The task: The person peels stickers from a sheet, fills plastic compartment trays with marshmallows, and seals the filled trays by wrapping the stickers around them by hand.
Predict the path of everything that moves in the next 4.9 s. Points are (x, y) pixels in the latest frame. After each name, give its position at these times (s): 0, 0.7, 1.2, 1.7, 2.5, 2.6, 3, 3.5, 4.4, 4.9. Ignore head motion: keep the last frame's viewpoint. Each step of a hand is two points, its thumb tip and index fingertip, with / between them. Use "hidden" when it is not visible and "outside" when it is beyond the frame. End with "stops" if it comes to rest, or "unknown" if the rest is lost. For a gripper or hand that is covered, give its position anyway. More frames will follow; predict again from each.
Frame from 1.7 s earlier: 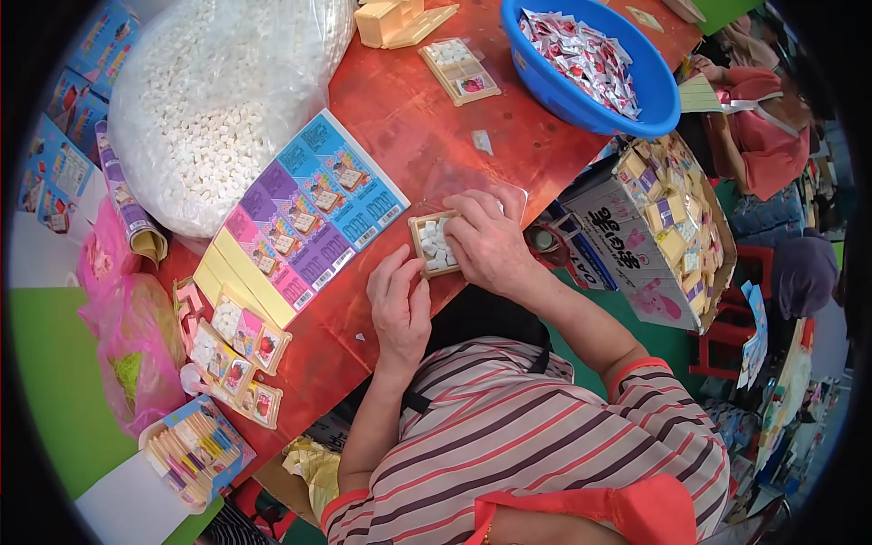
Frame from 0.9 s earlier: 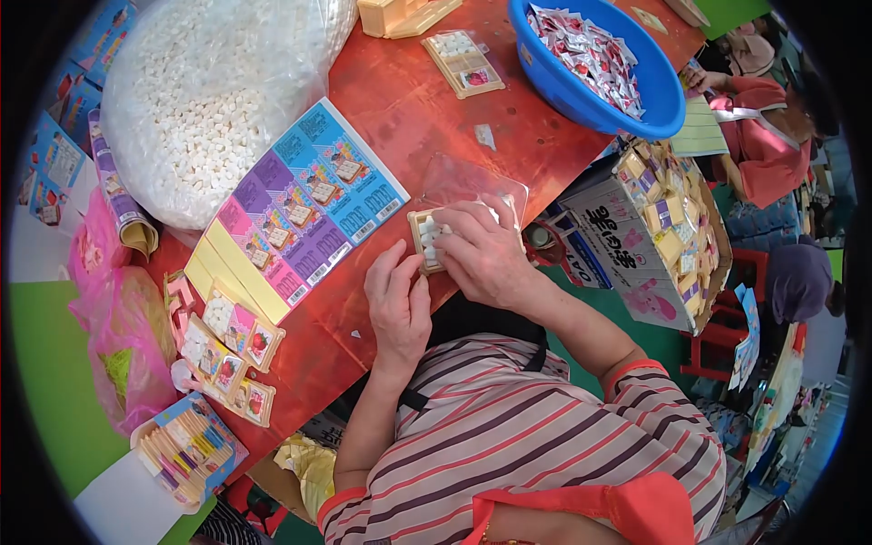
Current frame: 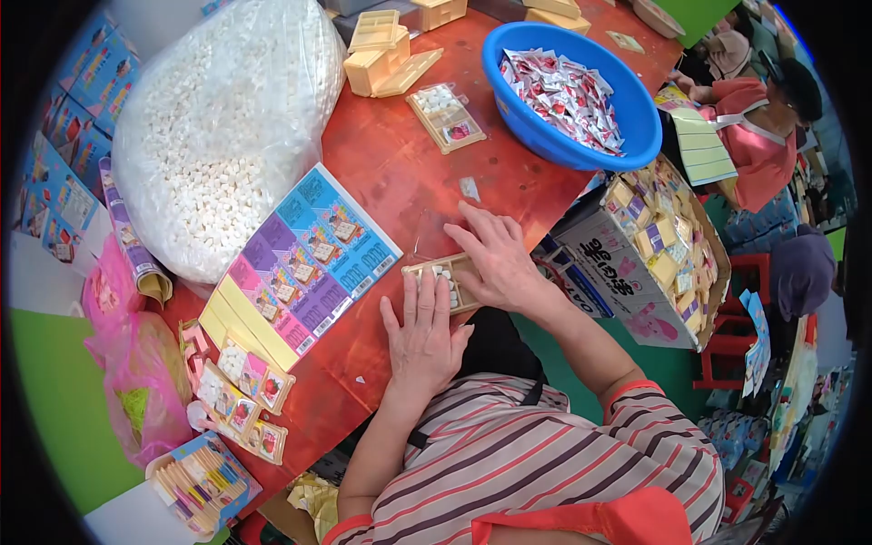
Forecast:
beige compartment tray of marshmallows with clear lid: (452, 283) (461, 280) (461, 276) (466, 277) (460, 272) (464, 258) (447, 233) (466, 227) (466, 227) (457, 226)
sheet of colorful stickers with yellow backing: (300, 266) (300, 266) (300, 266) (300, 266) (300, 266) (300, 266) (300, 266) (290, 297) (361, 307) (365, 330)
pink sticker strip: (268, 307) (268, 307) (268, 307) (268, 307) (268, 307) (268, 307) (268, 307) (258, 327) (313, 317) (334, 331)
purple sticker strip: (285, 289) (285, 289) (285, 289) (285, 289) (285, 289) (285, 289) (285, 289) (273, 310) (345, 315) (367, 337)
left hand: (467, 328)/(441, 278) (467, 325)/(455, 274) (454, 333)/(444, 291) (429, 325)/(418, 295) (446, 325)/(431, 285) (432, 327)/(417, 289) (325, 374)/(313, 346) (278, 399)/(267, 377) (307, 383)/(299, 357) (309, 392)/(301, 361)
right hand: (467, 270)/(454, 226) (502, 285)/(493, 238) (491, 276)/(482, 226) (500, 296)/(467, 254) (456, 309)/(442, 256) (453, 296)/(443, 242) (417, 265)/(409, 211) (330, 236)/(330, 199) (466, 321)/(449, 291) (463, 252)/(452, 219)

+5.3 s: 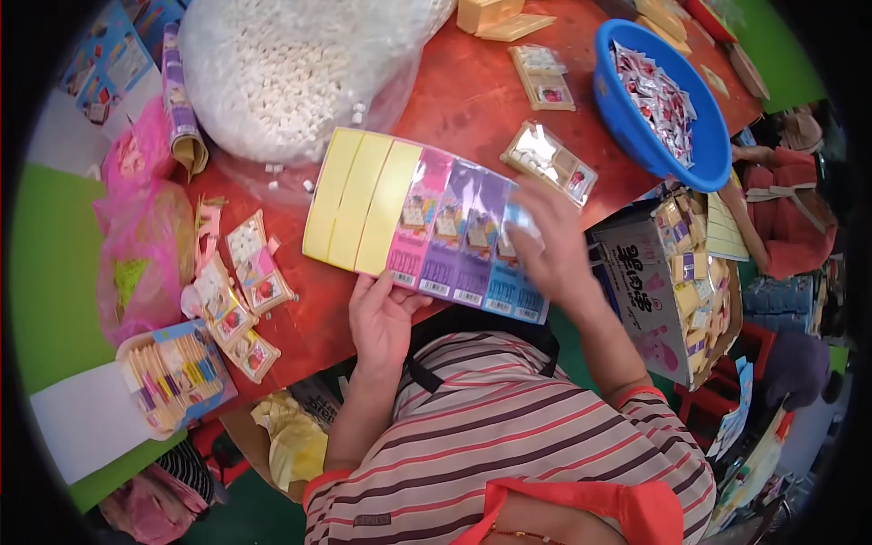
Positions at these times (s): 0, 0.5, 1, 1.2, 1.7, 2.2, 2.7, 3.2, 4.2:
beige compartment tray of marshmallows with clear lid: (549, 163) (549, 163) (549, 163) (549, 163) (549, 163) (549, 163) (549, 163) (549, 163) (540, 181)
sheet of colorful stickers with yellow backing: (429, 222) (437, 220) (424, 221) (419, 221) (409, 226) (393, 238) (294, 170) (313, 171) (313, 171)
pink sticker strip: (417, 217) (429, 228) (417, 222) (408, 223) (397, 228) (497, 194) (579, 177) (501, 268) (457, 243)
purple sticker strip: (450, 228) (461, 218) (449, 222) (440, 220) (427, 222) (421, 259) (316, 183) (313, 170) (313, 170)
left hand: (380, 273)/(385, 251) (394, 287)/(415, 276) (385, 282)/(405, 272) (394, 287)/(410, 279) (402, 292)/(419, 283) (325, 295)/(337, 290) (232, 229)/(234, 218) (511, 252)/(519, 202) (442, 223)/(464, 203)
right hand: (513, 231)/(514, 194) (431, 287)/(423, 274) (421, 289)/(416, 277) (419, 291)/(415, 279) (422, 283)/(422, 281) (572, 185)/(550, 172) (632, 197)/(628, 199) (554, 269)/(541, 270) (545, 215)/(568, 175)

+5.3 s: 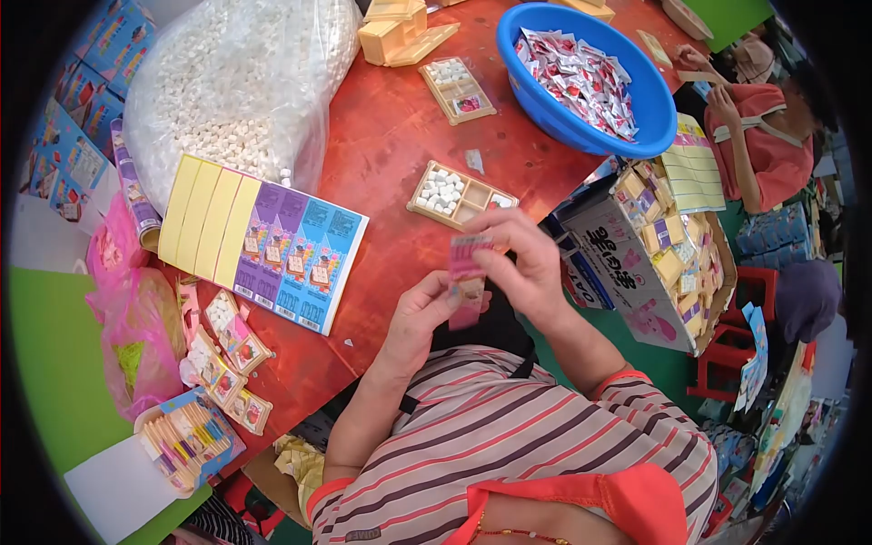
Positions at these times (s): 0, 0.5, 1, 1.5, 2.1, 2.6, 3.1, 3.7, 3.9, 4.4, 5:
beige compartment tray of marshmallows with clear lid: (463, 199) (463, 199) (464, 197) (447, 217) (447, 225) (447, 225) (447, 225) (447, 225) (447, 225) (444, 220) (439, 221)
pink sticker strip: (467, 279) (490, 265) (603, 240) (568, 247) (516, 241) (523, 278) (484, 287) (453, 250) (453, 242) (448, 231) (442, 231)
left hand: (454, 287)/(469, 276) (466, 290)/(479, 284) (522, 241)/(515, 195) (487, 281)/(490, 242) (458, 277)/(467, 243) (467, 308)/(475, 295) (436, 313)/(447, 293) (429, 323)/(427, 292) (458, 307)/(465, 277) (467, 282)/(468, 248) (464, 275)/(460, 244)
right hand: (482, 255)/(479, 247) (501, 279)/(487, 260) (627, 252)/(621, 227) (594, 246)/(584, 226) (546, 244)/(537, 223) (593, 258)/(599, 227) (513, 283)/(517, 276) (473, 239)/(479, 233) (469, 233)/(474, 226) (463, 220)/(468, 216) (454, 220)/(460, 217)

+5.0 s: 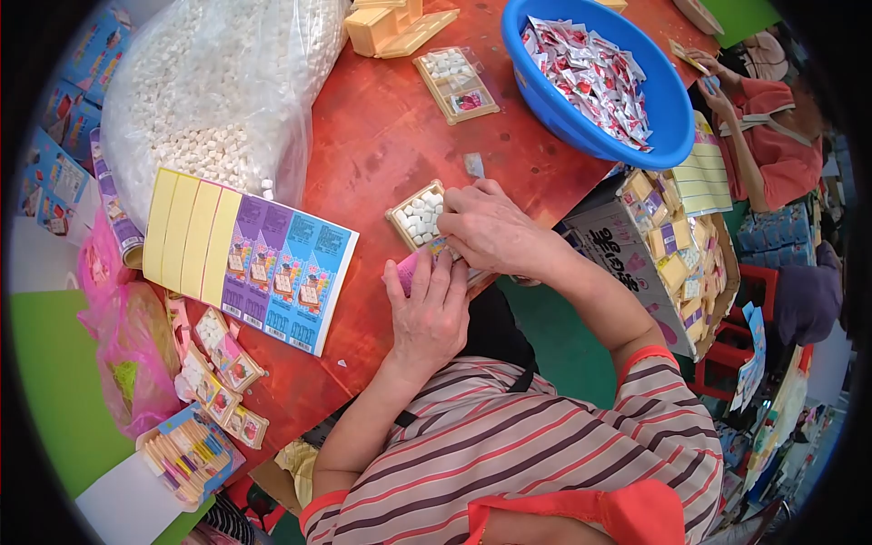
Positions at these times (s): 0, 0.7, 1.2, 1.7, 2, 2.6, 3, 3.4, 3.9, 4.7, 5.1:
beige compartment tray of marshmallows with clear lid: (436, 233) (440, 230) (455, 227) (456, 239) (470, 245) (499, 266) (519, 266) (490, 268) (432, 283) (430, 383) (427, 394)
pink sticker strip: (439, 249) (434, 249) (450, 239) (457, 249) (473, 257) (501, 276) (521, 281) (504, 292) (461, 303) (477, 379) (477, 387)
left hand: (463, 297)/(458, 263) (463, 295)/(458, 254) (472, 291)/(469, 252) (474, 308)/(479, 262) (481, 317)/(492, 273) (498, 325)/(512, 294) (489, 316)/(487, 279) (474, 303)/(474, 286) (428, 312)/(428, 280) (462, 379)/(457, 366) (462, 386)/(458, 375)
right hand: (452, 238)/(458, 234) (458, 237)/(459, 226) (479, 207)/(467, 190) (481, 189)/(475, 170) (517, 286)/(516, 283) (515, 280)/(502, 270) (528, 288)/(523, 264) (506, 298)/(496, 280) (490, 315)/(476, 294) (480, 374)/(476, 364) (479, 381)/(475, 371)

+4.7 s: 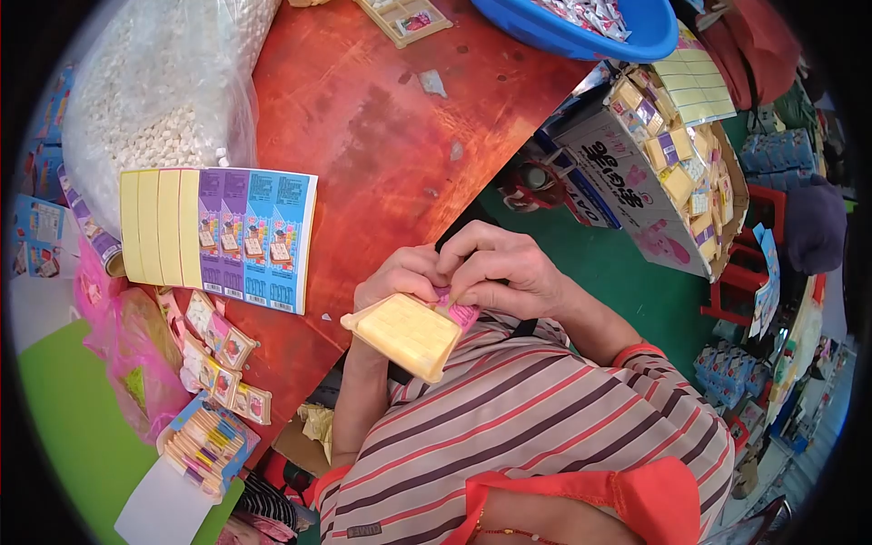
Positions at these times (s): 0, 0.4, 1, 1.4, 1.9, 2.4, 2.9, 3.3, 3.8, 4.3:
beige compartment tray of marshmallows with clear lid: (413, 324) (411, 337) (409, 343) (409, 347) (407, 344) (421, 345) (420, 251) (426, 252) (341, 275) (222, 329)
pink sticker strip: (459, 312) (461, 322) (433, 313) (436, 320) (437, 317) (450, 321) (438, 267) (435, 277) (343, 293) (225, 337)
left hand: (442, 314)/(436, 300) (443, 323)/(439, 311) (440, 321)/(424, 319) (438, 330)/(427, 327) (447, 322)/(429, 311) (442, 328)/(429, 262) (418, 292)/(407, 245) (418, 294)/(420, 258) (302, 383)/(251, 379) (265, 361)/(226, 360)
right hand: (461, 306)/(456, 295) (461, 314)/(455, 303) (444, 321)/(443, 308) (445, 329)/(447, 312) (435, 325)/(429, 288) (431, 297)/(425, 278) (434, 295)/(425, 272) (432, 281)/(421, 259) (324, 320)/(316, 308) (223, 350)/(217, 331)

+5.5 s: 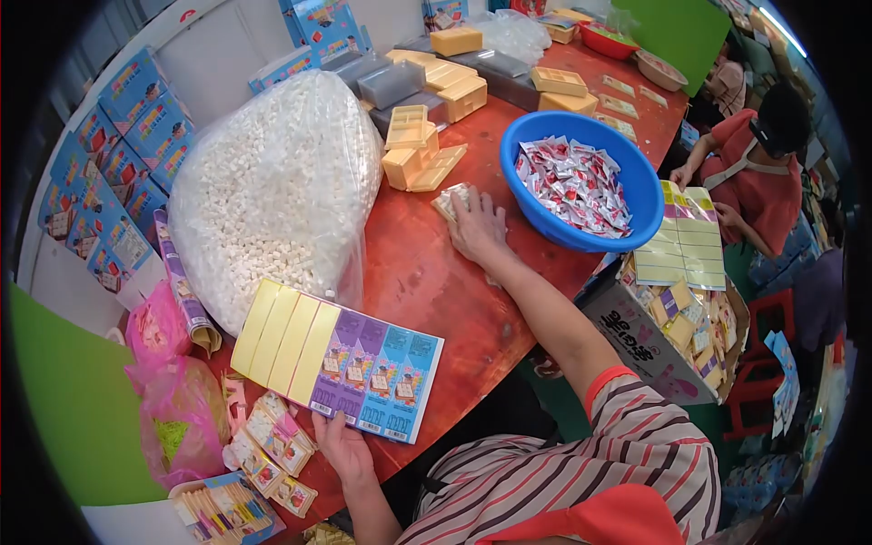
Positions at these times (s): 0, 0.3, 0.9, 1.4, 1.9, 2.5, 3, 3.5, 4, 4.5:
beige compartment tray of marshmallows with clear lid: (461, 211) (467, 266) (477, 294) (469, 298) (480, 302) stops
sheet of colorful stickers with yellow backing: (335, 360) (336, 360) (336, 361) (342, 363) (349, 363) (357, 362) (356, 366) (353, 366) (340, 373) (336, 374)
purple sticker strip: (337, 362) (336, 364) (337, 362) (344, 362) (357, 368) (371, 366) (370, 368) (367, 366) (378, 361) (497, 256)
left hand: (341, 413)/(323, 387) (340, 413)/(323, 388) (339, 413)/(322, 388) (340, 419)/(329, 399) (338, 420)/(346, 411) (344, 418)/(353, 410) (349, 420)/(358, 412) (356, 421)/(365, 411) (325, 428)/(331, 420) (296, 417)/(298, 410)
right hand: (453, 225)/(459, 194) (466, 288)/(459, 256) (471, 320)/(467, 286) (462, 320)/(454, 280) (362, 429)/(343, 410) (374, 425)/(361, 413) (366, 424)/(367, 419) (368, 420)/(372, 418) (384, 357)/(379, 365) (535, 273)/(517, 273)

